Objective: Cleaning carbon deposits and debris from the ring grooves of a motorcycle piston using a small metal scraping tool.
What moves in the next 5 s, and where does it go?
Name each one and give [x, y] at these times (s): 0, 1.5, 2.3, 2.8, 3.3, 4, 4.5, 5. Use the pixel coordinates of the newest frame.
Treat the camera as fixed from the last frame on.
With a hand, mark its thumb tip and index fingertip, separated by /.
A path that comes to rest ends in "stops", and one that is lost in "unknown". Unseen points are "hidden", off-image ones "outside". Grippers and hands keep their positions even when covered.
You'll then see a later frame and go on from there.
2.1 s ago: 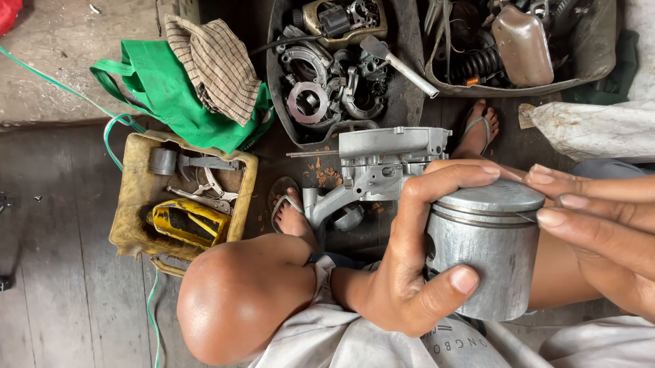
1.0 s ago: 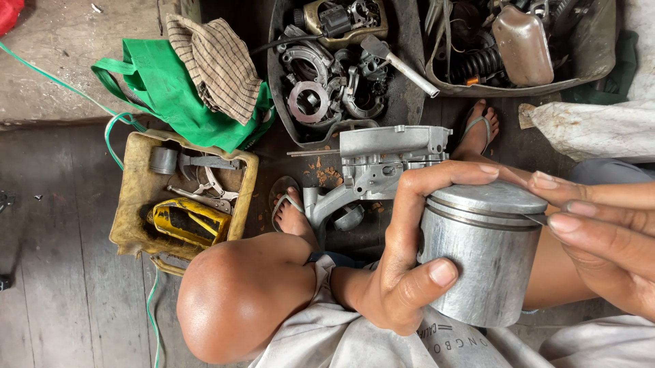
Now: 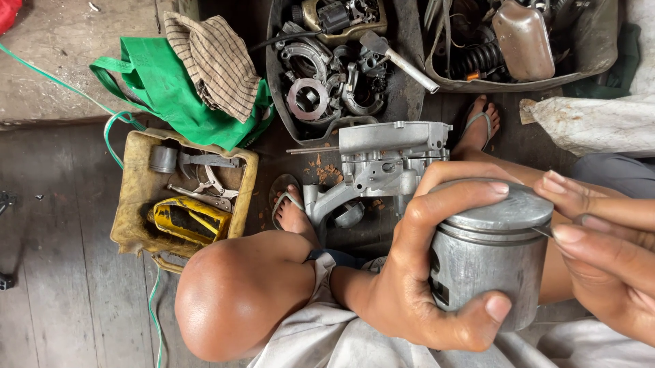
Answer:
silver metal piston: [491, 256] [486, 278] [498, 304] [494, 295] [477, 308] [465, 211] [447, 215] [434, 216]
small thin metal scraper blade: [543, 233] [538, 265] [636, 322] hidden hidden [508, 183] [514, 203] [513, 198]
left hand: [505, 296]/[495, 190] [496, 324]/[491, 213] [474, 320]/[512, 268] [404, 310]/[493, 253] outside/[520, 233] [484, 246]/[467, 140] [481, 268]/[444, 99] [463, 239]/[432, 151]
right hand: [565, 252]/[562, 238] [554, 280]/[561, 267] [598, 318]/[650, 300] unknown

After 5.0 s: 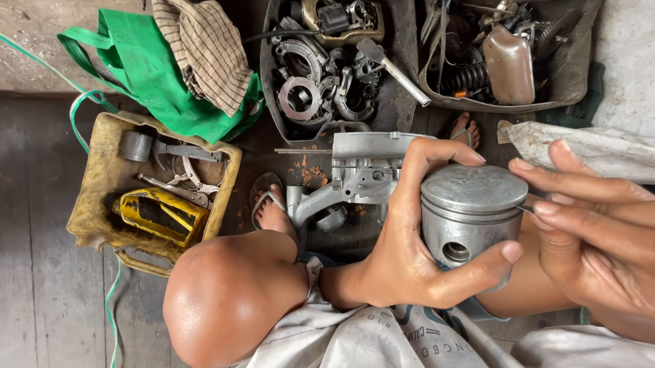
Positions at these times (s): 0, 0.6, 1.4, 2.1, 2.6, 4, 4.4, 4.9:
silver metal piston: [472, 223] [470, 233] [471, 231] [468, 236] [466, 236] [465, 227] stops
small thin metal scraper blade: [526, 210] [537, 220] [520, 221] [523, 230] [516, 226] [502, 221] [500, 223] [496, 221]
left hand: [503, 248]/[472, 158] [494, 254]/[476, 168] [492, 251]/[474, 173] [488, 258]/[472, 173] [487, 258]/[467, 174] [496, 242]/[459, 169] stops
right hand: [533, 218]/[545, 210] [544, 223]/[554, 214] [535, 216]/[541, 213] [535, 231]/[537, 226] [524, 225]/[539, 222] [510, 235]/[516, 220] [502, 250]/[514, 223] [499, 242]/[511, 223]

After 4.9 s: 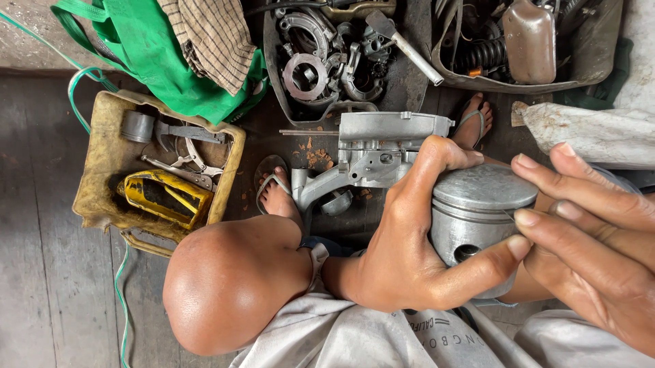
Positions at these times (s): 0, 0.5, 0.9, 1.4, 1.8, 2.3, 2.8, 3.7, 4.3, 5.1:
silver metal piston: [481, 227] [482, 226] [486, 240] [488, 240] [491, 240] [491, 250] [491, 244] [498, 240] [457, 224] [455, 224]
small thin metal scraper blade: [511, 216] [502, 214] [538, 239] [538, 237] [536, 232] [532, 247] [529, 245] [533, 226] hidden hidden
left hand: [512, 243]/[480, 167] [510, 239]/[483, 166] [507, 265]/[497, 168] [514, 268]/[499, 168] [511, 261]/[500, 169] [488, 266]/[498, 180] [488, 263]/[489, 173] [514, 271]/[502, 156] [459, 239]/[454, 146] [464, 246]/[452, 146]
right hand: [512, 238]/[529, 220] [510, 237]/[525, 216] [535, 274]/[556, 246] [557, 232]/[564, 236] [554, 229]/[559, 228] [547, 251]/[552, 248] [540, 258]/[549, 249] [544, 240]/[550, 223] [517, 179]/[507, 183] [502, 176]/[487, 179]

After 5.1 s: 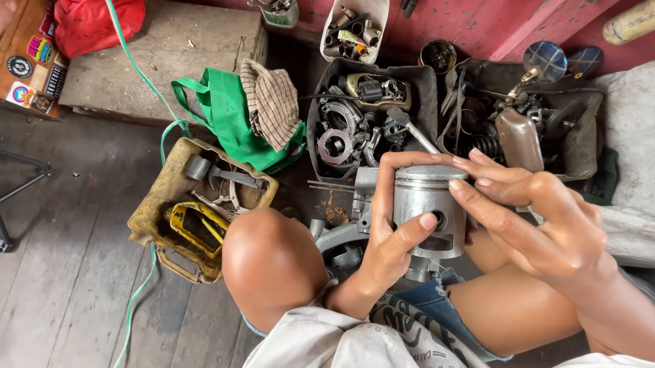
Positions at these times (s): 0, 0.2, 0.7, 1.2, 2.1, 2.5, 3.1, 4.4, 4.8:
silver metal piston: [430, 212] [429, 210] [428, 216] [427, 222] [458, 245] [463, 247] [452, 241] [412, 225] [412, 225]
left hand: [433, 222]/[431, 161] [441, 230]/[432, 162] [448, 241]/[435, 166] [451, 249]/[434, 175] [472, 272]/[470, 197] [474, 269]/[473, 195] [463, 262]/[460, 192] [434, 241]/[417, 186] [435, 242]/[413, 187]
right hand: [472, 193]/[457, 187] [473, 196]/[457, 190] [464, 209]/[458, 202] [463, 221]/[476, 217] [504, 282]/[511, 245] [505, 277]/[504, 253] [508, 281]/[489, 246] [439, 212]/[440, 216] [433, 222]/[440, 220]

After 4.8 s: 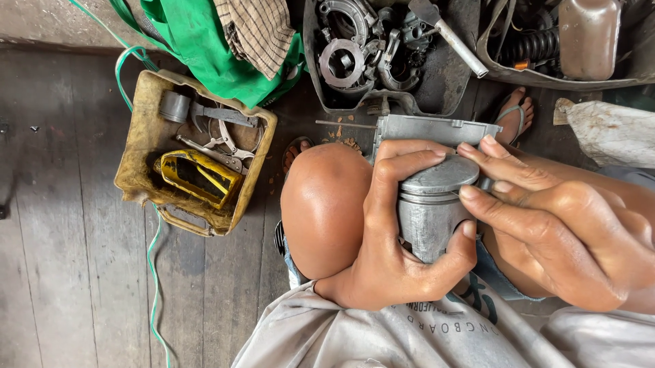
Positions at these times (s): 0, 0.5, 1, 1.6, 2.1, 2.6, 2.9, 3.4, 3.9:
silver metal piston: [437, 208] [428, 225] [435, 229] [436, 227] [440, 223] [442, 221] [441, 224] [442, 235] [439, 209]
small thin metal scraper blade: hidden [465, 200] [477, 207] [472, 200] [471, 198] [468, 198] hidden hidden hidden
left hand: [468, 227]/[441, 153] [452, 243]/[431, 163] [475, 282]/[440, 164] [488, 286]/[447, 170] [490, 270]/[449, 167] [493, 265]/[451, 168] [490, 264]/[451, 169] [490, 281]/[456, 176] [477, 249]/[445, 152]
right hand: [462, 192]/[474, 192] [478, 231]/[481, 205] [510, 244]/[480, 207] [496, 212]/[492, 197] [497, 214]/[490, 195] [484, 181]/[487, 192] [482, 196]/[482, 197] [476, 252]/[485, 218] [477, 197]/[463, 182]

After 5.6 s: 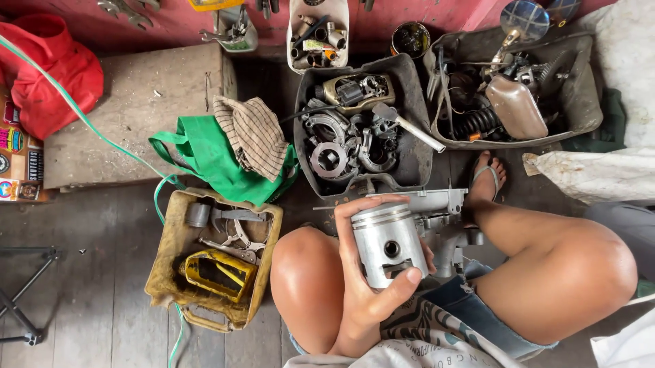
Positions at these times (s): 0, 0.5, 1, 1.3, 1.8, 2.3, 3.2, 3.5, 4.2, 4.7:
silver metal piston: [390, 245] [396, 248] [386, 247] [389, 255] [402, 273] [411, 278] [410, 289] [412, 291] [428, 320] [426, 315]
small thin metal scraper blade: hidden hidden hidden hidden [426, 247] [444, 264] [454, 269] [452, 269] [501, 320] [494, 313]
left hand: [417, 273]/[374, 202] [429, 275]/[392, 206] [419, 273]/[376, 206] [420, 283]/[376, 209] [433, 310]/[389, 227] [455, 316]/[405, 238] [440, 342]/[410, 242] [428, 346]/[413, 236] outside/[437, 279] outside/[436, 276]

